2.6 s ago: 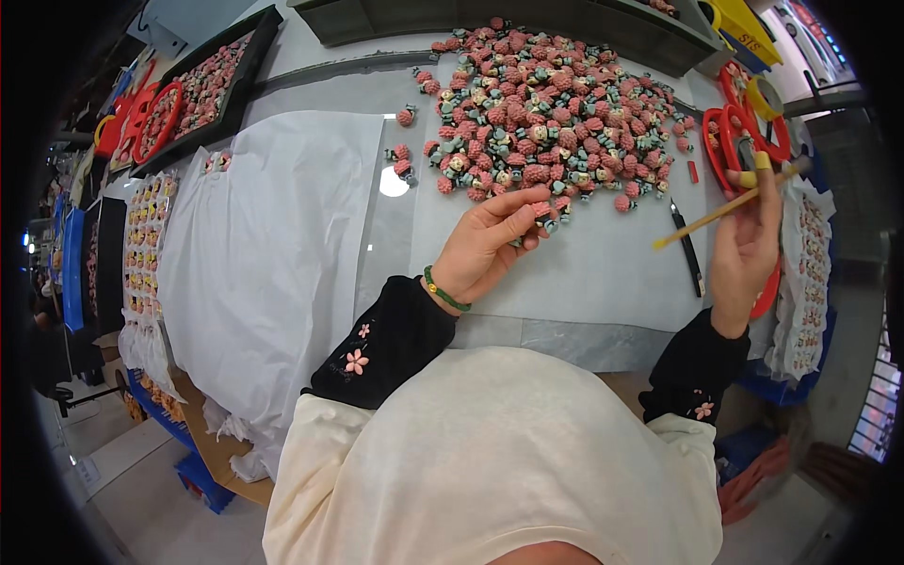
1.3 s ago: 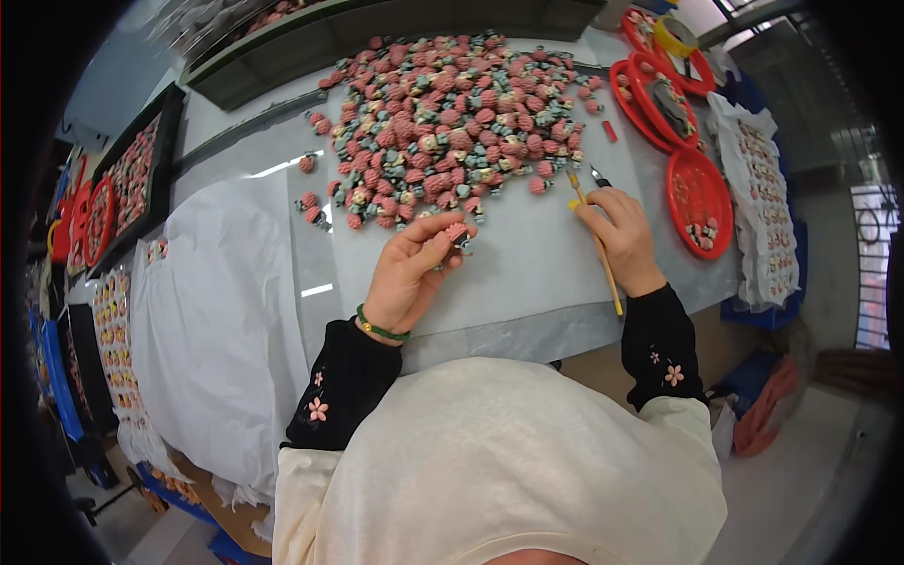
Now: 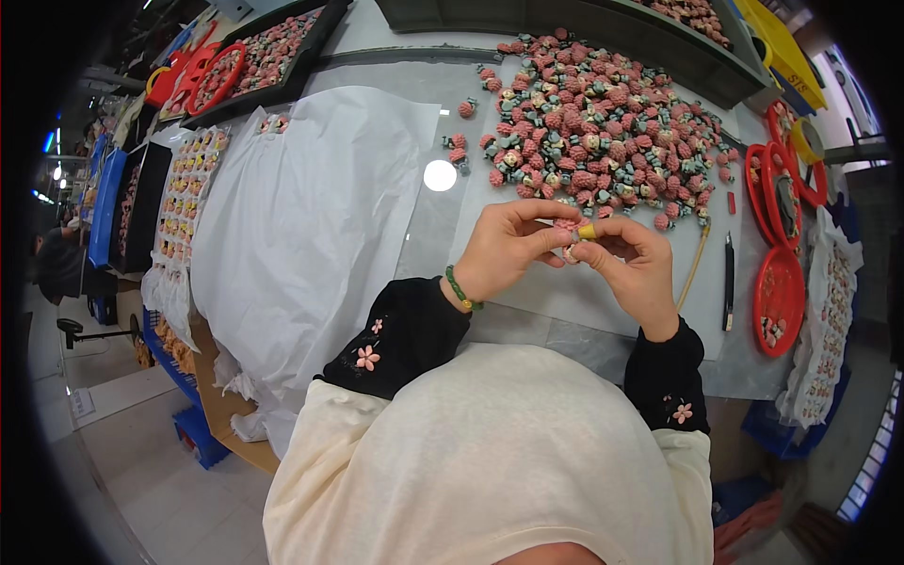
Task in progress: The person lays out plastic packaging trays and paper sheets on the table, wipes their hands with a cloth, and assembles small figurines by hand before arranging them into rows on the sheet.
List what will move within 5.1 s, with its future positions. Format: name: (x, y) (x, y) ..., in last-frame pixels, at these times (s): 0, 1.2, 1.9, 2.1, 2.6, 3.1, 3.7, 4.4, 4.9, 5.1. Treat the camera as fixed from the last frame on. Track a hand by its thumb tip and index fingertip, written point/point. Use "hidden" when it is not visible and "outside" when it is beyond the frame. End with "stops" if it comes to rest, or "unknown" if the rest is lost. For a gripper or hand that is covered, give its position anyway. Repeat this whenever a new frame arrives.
small pink figurine: (568, 237) hidden hidden hidden hidden (303, 134) stops
small pink figurine: (458, 157) (458, 157) (458, 157) (458, 157) (458, 157) (458, 153) (500, 201) (530, 238) (427, 237) (447, 239)
small pink figurine: (456, 143) (456, 143) (456, 143) (456, 143) (456, 143) (456, 143) (456, 143) (456, 143) (444, 172) (486, 213)
left hand: (564, 234)/(576, 214) (321, 117)/(307, 110) (340, 117)/(311, 106) (338, 123)/(311, 110) (335, 124)/(304, 118) (453, 137)/(444, 119) (499, 180)/(490, 175) (513, 229)/(530, 213) (417, 202)/(430, 197) (461, 198)/(474, 205)
right hand: (577, 250)/(582, 231) (583, 231)/(567, 238) (568, 246)/(566, 247) (556, 268)/(560, 259) (553, 271)/(557, 257) (551, 266)/(557, 253) (554, 242)/(556, 230) (538, 255)/(543, 237) (459, 182)/(449, 170) (493, 223)/(489, 195)

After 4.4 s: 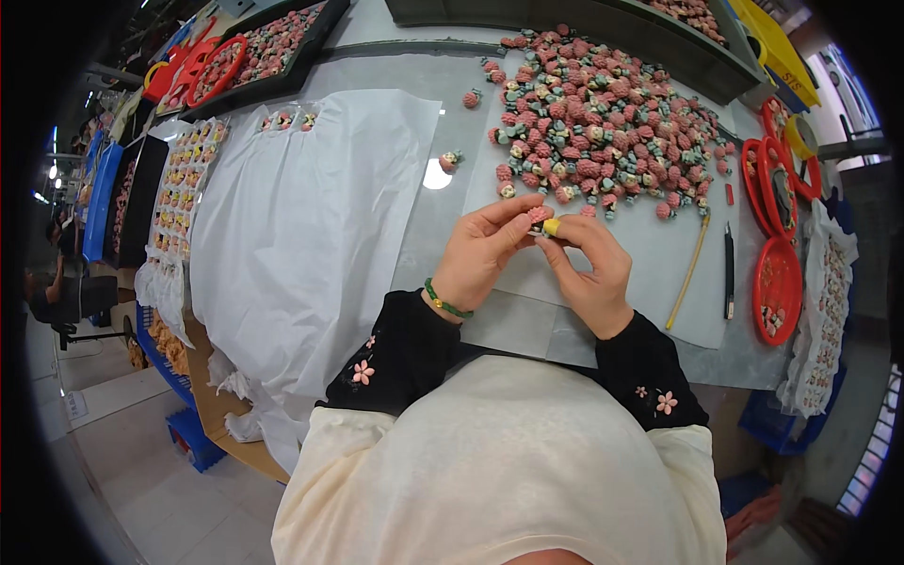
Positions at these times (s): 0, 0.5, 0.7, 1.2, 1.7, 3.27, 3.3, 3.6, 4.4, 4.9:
small pink figurine: (540, 220) (439, 218) (460, 220) (517, 225) hidden (338, 117) stops
small pink figurine: (451, 161) (452, 158) (494, 197) (543, 224) (540, 230) (341, 120) stops
small pink figurine: hidden hidden hidden hidden hidden hidden hidden (544, 191) (556, 210) (531, 196)
left hand: (522, 213)/(538, 198) (426, 184)/(439, 182) (471, 181)/(483, 189) (527, 216)/(538, 199) (528, 227)/(540, 194) (474, 150)/(464, 112) (505, 173)/(500, 132) (526, 190)/(530, 174) (542, 205)/(555, 188) (516, 187)/(533, 174)
right hand: (547, 238)/(552, 220) (467, 168)/(457, 156) (502, 207)/(499, 178) (555, 242)/(574, 194) (551, 234)/(556, 193) (516, 203)/(511, 190) (519, 201)/(512, 188) (553, 198)/(548, 184) (561, 230)/(577, 195) (565, 217)/(573, 193)

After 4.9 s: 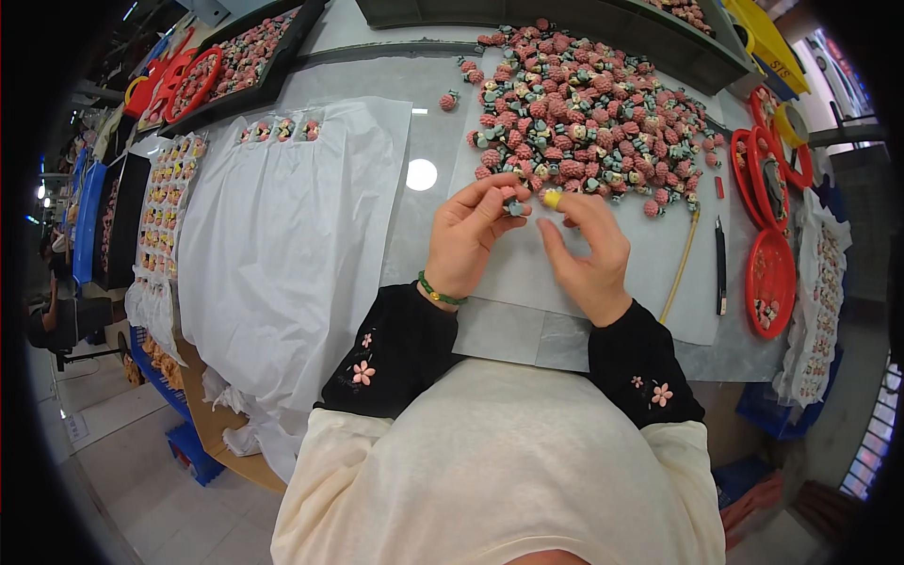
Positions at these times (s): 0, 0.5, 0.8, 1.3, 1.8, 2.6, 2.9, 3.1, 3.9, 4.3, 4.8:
small pink figurine: (513, 201) (508, 208) (505, 212) (509, 194) hidden hidden hidden (368, 115) hidden hidden hidden
small pink figurine: hidden (546, 213) (546, 217) (542, 224) (537, 232) (428, 155) (391, 133) (369, 121) hidden hidden hidden
left hand: (497, 192)/(514, 177) (521, 199)/(532, 201) (531, 218)/(534, 203) (517, 201)/(524, 170) (546, 237)/(546, 195) (377, 125)/(341, 101) (379, 119)/(342, 92) (469, 176)/(470, 120) (605, 286)/(636, 267) (570, 287)/(597, 271) (565, 302)/(585, 285)
right hand: (550, 220)/(557, 196) (541, 225)/(556, 191) (551, 234)/(566, 196) (553, 231)/(559, 211) (565, 228)/(558, 216) (593, 218)/(553, 203) (657, 193)/(584, 168) (705, 228)/(649, 190) (788, 219)/(796, 201) (847, 192)/(853, 189) (807, 208)/(828, 196)

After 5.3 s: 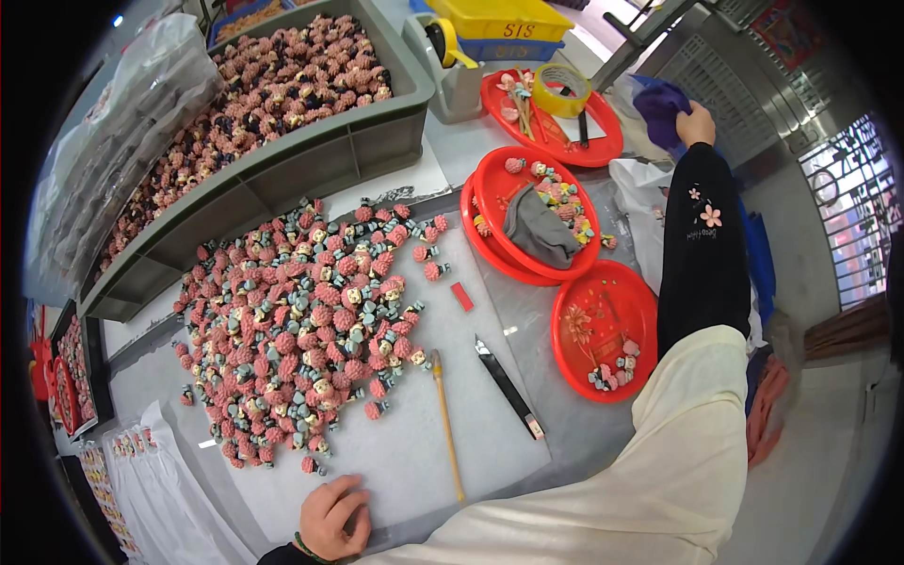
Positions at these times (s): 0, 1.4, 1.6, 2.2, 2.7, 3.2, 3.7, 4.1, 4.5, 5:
purple cloth: (660, 112) (398, 451) (407, 464) (349, 445) (437, 477) (355, 424) (377, 432) (386, 458) (388, 404) (659, 123)
left hand: (363, 512)/(366, 498) (420, 470)/(410, 443) (414, 476)/(415, 457) (341, 478)/(317, 446) (451, 460)/(447, 443) (368, 454)/(360, 431) (395, 466)/(395, 446) (363, 468)/(359, 439) (333, 410)/(350, 360) (312, 484)/(310, 463)
right hand: (682, 113)/(685, 103) (459, 356)/(420, 261) (470, 313)/(405, 325) (554, 277)/(435, 240) (538, 295)/(455, 325) (402, 317)/(421, 238) (417, 236)/(395, 217) (518, 274)/(418, 249) (385, 458)/(381, 400) (641, 119)/(663, 94)

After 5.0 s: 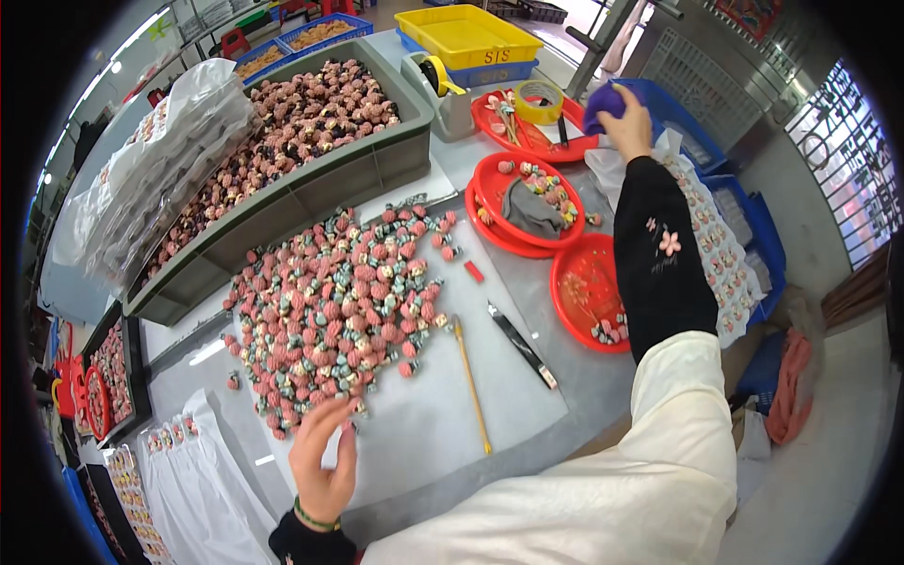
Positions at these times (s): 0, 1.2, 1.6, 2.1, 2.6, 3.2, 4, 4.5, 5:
black craft knife: (523, 346) (520, 321) (536, 329) stops
small pink figurine: hidden hidden hidden (338, 420) (337, 417) (341, 435) stops
left hand: (347, 435)/(347, 411) (366, 474)/(347, 441) (379, 477)/(354, 447) (333, 438)/(335, 422) (329, 425)/(333, 410) (326, 441)/(325, 421) (321, 439)/(324, 416) (319, 433)/(333, 419) (319, 433)/(335, 421)
right hand: (602, 111)/(617, 86) (526, 334)/(520, 320) (447, 391)/(437, 372) (359, 429)/(350, 417) (350, 427)/(345, 410) (350, 435)/(344, 419) (353, 441)/(346, 422) (349, 444)/(343, 431) (350, 444)/(343, 435)

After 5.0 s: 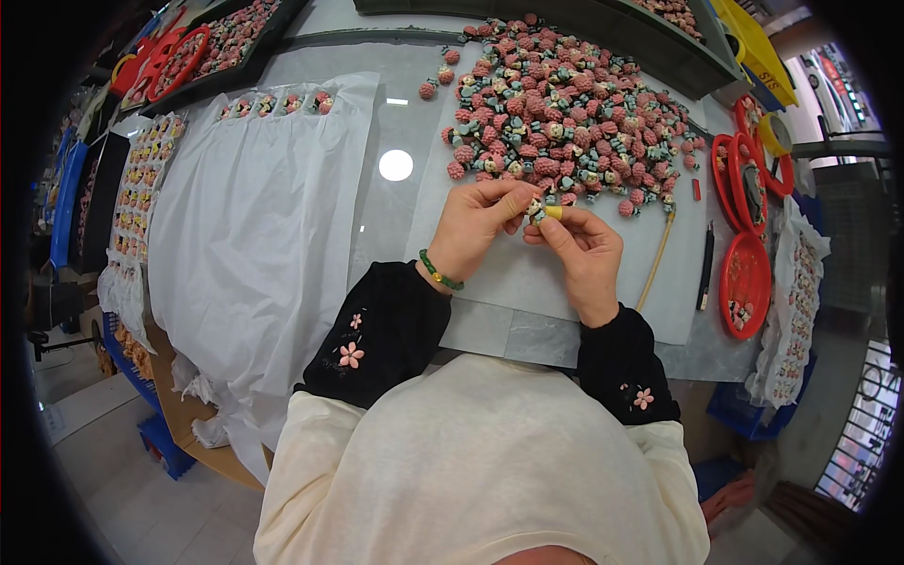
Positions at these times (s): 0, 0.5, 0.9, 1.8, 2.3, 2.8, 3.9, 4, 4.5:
small pink figurine: (535, 210) (529, 205) (528, 199) (515, 224) hidden hidden hidden hidden hidden
small pink figurine: (428, 90) (428, 90) (428, 90) (428, 90) (428, 90) (419, 86) (522, 225) (506, 219) (482, 220)
left hand: (523, 190)/(537, 193) (520, 180)/(539, 203) (513, 174)/(537, 197) (515, 193)/(533, 202) (225, 20)/(252, 12) (428, 88)/(410, 81) (512, 207)/(528, 205) (499, 199)/(516, 191) (489, 173)/(511, 185)
right hand: (550, 223)/(544, 210) (561, 221)/(552, 211) (560, 222)/(554, 210) (536, 238)/(546, 207) (540, 235)/(547, 204) (536, 232)/(544, 206) (530, 241)/(535, 223) (524, 232)/(532, 213) (541, 183)/(549, 156)

